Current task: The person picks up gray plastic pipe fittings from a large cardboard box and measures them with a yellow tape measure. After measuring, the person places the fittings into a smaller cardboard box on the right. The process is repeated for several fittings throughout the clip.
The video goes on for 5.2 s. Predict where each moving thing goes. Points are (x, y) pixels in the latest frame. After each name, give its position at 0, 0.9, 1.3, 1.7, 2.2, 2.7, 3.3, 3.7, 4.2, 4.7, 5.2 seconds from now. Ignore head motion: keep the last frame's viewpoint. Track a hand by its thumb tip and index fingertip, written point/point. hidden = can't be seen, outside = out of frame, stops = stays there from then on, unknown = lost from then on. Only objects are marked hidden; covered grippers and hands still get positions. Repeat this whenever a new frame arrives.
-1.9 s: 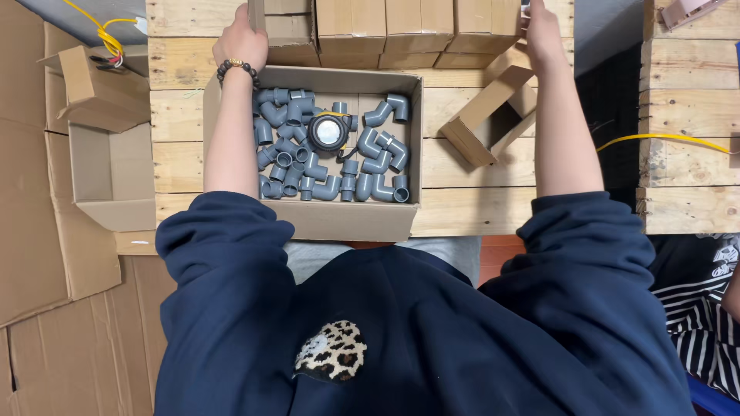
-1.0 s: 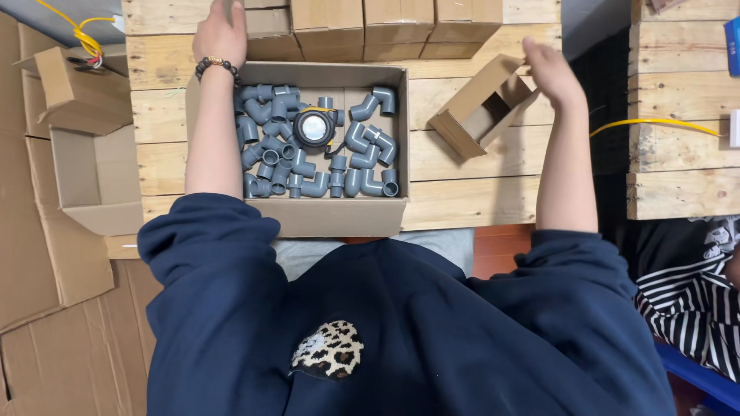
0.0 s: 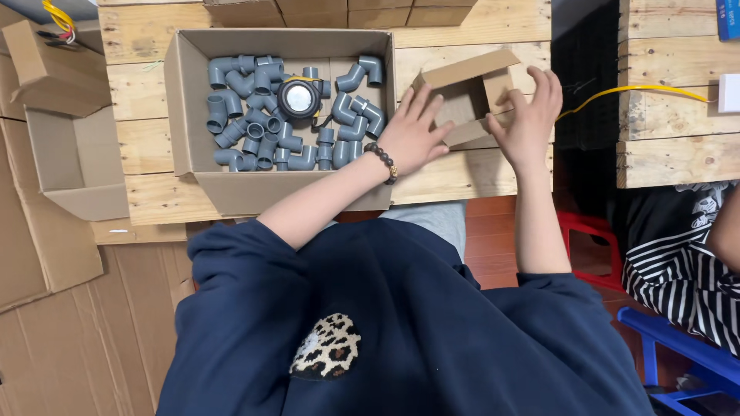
small open cardboard box: (467, 102) (461, 93) (466, 92) (467, 89) (465, 92) (467, 93) (465, 121) (460, 119) (455, 116) (452, 108) (452, 108)
left hand: (452, 151)/(453, 125) (468, 128)/(448, 126) (460, 139)/(451, 113) (448, 123)/(443, 117) (448, 118)/(439, 110) (449, 116)/(441, 107) (422, 91)/(427, 99) (428, 93)/(431, 102) (436, 89)/(441, 91) (319, 102)/(311, 66) (317, 125)/(312, 69)
right hand: (489, 113)/(503, 104) (473, 110)/(491, 62) (479, 93)/(498, 43) (491, 79)/(487, 30) (503, 70)/(476, 53) (511, 68)/(479, 58) (503, 168)/(490, 124) (486, 158)/(500, 151) (473, 164)/(488, 159) (467, 164)/(475, 151) (415, 163)/(413, 161)

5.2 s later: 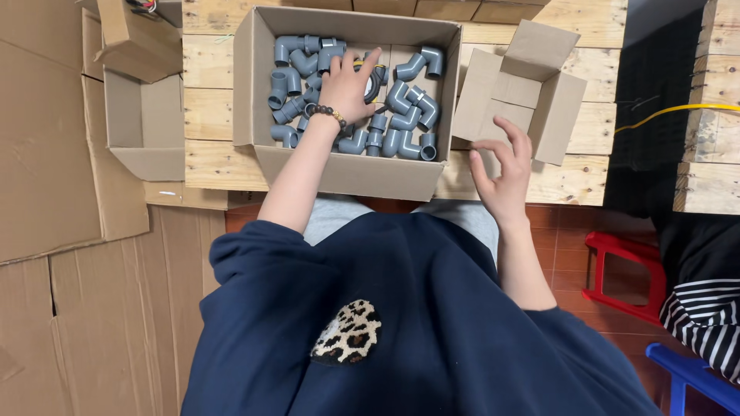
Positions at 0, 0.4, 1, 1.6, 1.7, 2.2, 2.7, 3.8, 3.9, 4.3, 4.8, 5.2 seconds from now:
yellow and black tape measure: (364, 82) (367, 75) (295, 32) (285, 28) (286, 29) (287, 26) (289, 23) (310, 13) (317, 7) (341, 16) (351, 13) (350, 28)
gray plastic elbow fitting: (422, 61) (422, 61) (422, 61) (422, 61) (422, 61) (422, 61) (422, 61) (400, 50) (405, 48) (409, 51) (415, 43) (418, 43)
gray plastic elbow fitting: (398, 98) (398, 98) (398, 98) (398, 98) (398, 98) (398, 98) (368, 71) stops
left hand: (372, 108)/(378, 52) (383, 96)/(379, 42) (322, 22)/(270, 9) (309, 17)/(255, 4) (309, 18)/(256, 4) (312, 16)/(256, 0) (314, 14)/outside (285, 23)/outside (303, 24)/outside (318, 11)/outside (345, 27)/outside (361, 30)/outside
right hand: (476, 150)/(473, 148) (427, 115)/(426, 112) (378, 123)/(365, 124) (383, 114)/(370, 94) (376, 119)/(366, 101) (369, 113)/(355, 88) (356, 116)/(342, 97) (412, 51)/(403, 17) (417, 45)/(409, 16) (421, 33)/(410, 28) (412, 34)/(415, 20) (415, 34)/(420, 19)

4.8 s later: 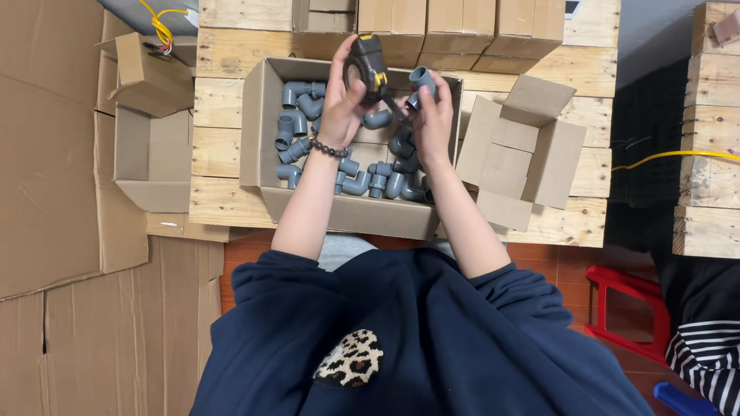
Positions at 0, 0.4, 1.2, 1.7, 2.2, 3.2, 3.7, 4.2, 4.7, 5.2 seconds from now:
yellow and black tape measure: (367, 69) (365, 82) (388, 101) (391, 109) (395, 111) (397, 114) (392, 112) (391, 113) (392, 115) (391, 108)
gray plastic elbow fitting: (422, 88) (425, 89) (422, 107) (423, 105) (432, 103) (432, 109) (429, 108) (427, 106) stops
left hand: (361, 84)/(357, 38) (375, 85)/(351, 43) (401, 107)/(393, 79) (408, 117)/(405, 91) (410, 118)/(409, 92) (409, 122)/(408, 95) (405, 122)/(403, 93) (402, 122)/(401, 95) (405, 123)/(404, 99) (403, 123)/(404, 83)
right hand: (422, 86)/(425, 72) (425, 85)/(429, 71) (422, 89)/(405, 81) (412, 89)/(402, 79) (412, 91)/(418, 90) (432, 91)/(425, 96) (427, 89)/(415, 87) (441, 79)/(407, 79) (407, 98)/(412, 77) (402, 101)/(410, 90)

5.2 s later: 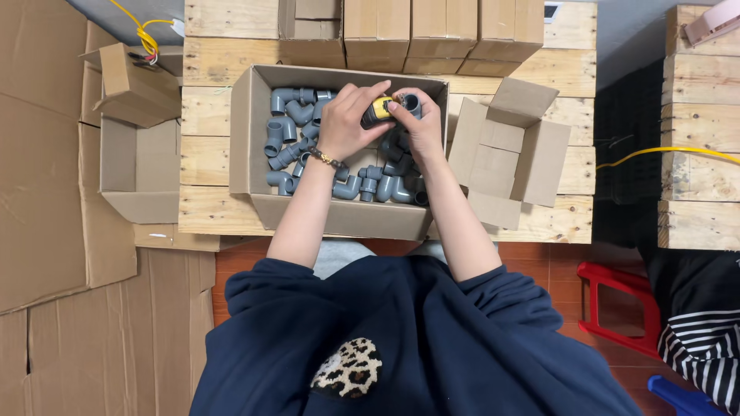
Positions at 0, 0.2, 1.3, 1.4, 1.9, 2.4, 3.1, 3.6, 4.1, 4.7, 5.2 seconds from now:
yellow and black tape measure: (378, 110) (381, 108) (384, 105) (383, 104) (378, 105) (380, 108) (381, 106) (381, 109) (380, 110) (382, 117) (387, 126)
gray plastic elbow fitting: (410, 106) (421, 106) (416, 103) (415, 103) (413, 103) (417, 106) (417, 108) (415, 112) (415, 114) (419, 117) (425, 120)
left hand: (390, 124)/(389, 84) (394, 120)/(388, 83) (395, 117)/(386, 89) (393, 115)/(385, 86) (392, 116)/(387, 86) (392, 120)/(386, 90) (390, 119)/(385, 88) (389, 119)/(387, 89) (391, 120)/(388, 91) (395, 124)/(390, 101) (399, 130)/(399, 116)
right hand: (388, 103)/(396, 92) (397, 98)/(406, 91) (407, 90)/(401, 78) (407, 86)/(394, 81) (398, 94)/(400, 85) (400, 95)/(408, 97) (408, 92)/(410, 96) (415, 90)/(417, 102) (418, 91)/(418, 103) (424, 100)/(424, 106) (433, 107)/(431, 110)

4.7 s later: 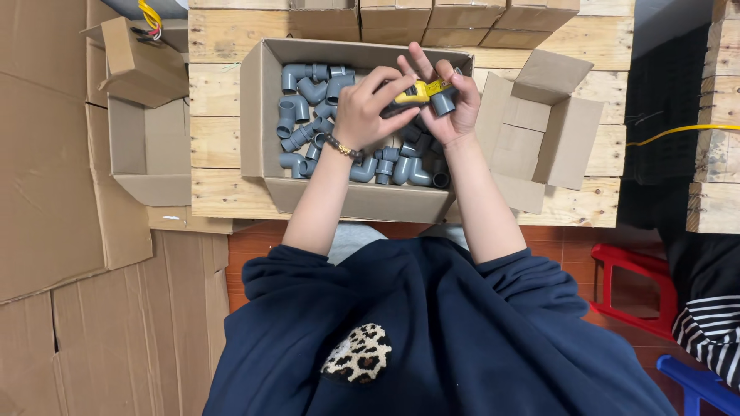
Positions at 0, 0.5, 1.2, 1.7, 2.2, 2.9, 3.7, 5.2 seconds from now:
yellow and black tape measure: (405, 97) (411, 107) (412, 107) (411, 106) (409, 105) (404, 97) (384, 78) (392, 89)
gray plastic elbow fitting: (444, 96) (451, 99) (452, 99) (451, 98) (450, 98) (442, 91) (426, 89) (427, 87)
left hand: (418, 105)/(414, 80) (423, 112)/(425, 96) (425, 111)/(423, 94) (422, 110)/(421, 90) (422, 109)/(420, 89) (417, 103)/(412, 78) (396, 80)/(378, 54) (401, 85)/(393, 59)
right hand: (451, 77)/(450, 84) (461, 86)/(458, 89) (466, 84)/(458, 90) (458, 85)/(456, 89) (461, 86)/(456, 90) (443, 70)/(438, 76) (426, 68)/(429, 63) (433, 74)/(411, 63)

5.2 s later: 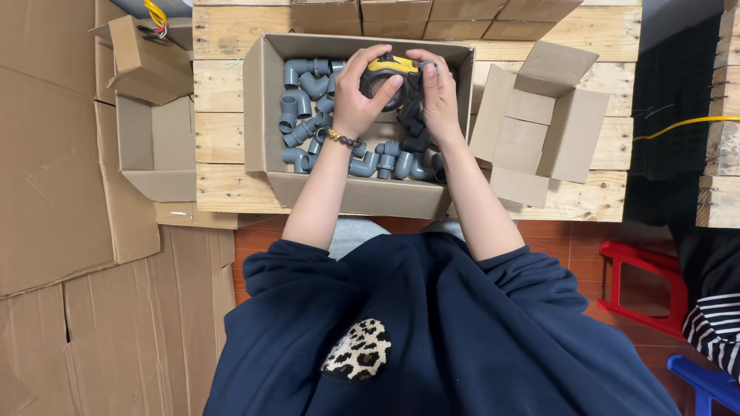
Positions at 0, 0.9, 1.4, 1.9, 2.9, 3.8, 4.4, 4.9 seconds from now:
yellow and black tape measure: (388, 81) (405, 96) (414, 100) (427, 108) (409, 93) (376, 71) (382, 73) (390, 80)
gray plastic elbow fitting: (424, 79) (440, 74) (449, 76) (448, 79) (439, 80) (415, 67) (426, 77) (432, 82)
left hand: (398, 76)/(389, 51) (417, 99)/(414, 71) (425, 105)/(420, 77) (431, 118)/(432, 91) (410, 97)/(405, 72) (369, 64)/(362, 43) (381, 62)/(378, 43) (393, 67)/(389, 50)
right hand: (429, 64)/(408, 55) (455, 54)/(432, 61) (435, 64)/(430, 69) (473, 56)/(458, 77) (448, 58)/(427, 73) (425, 64)/(424, 62) (417, 69)/(423, 59) (428, 63)/(417, 60)

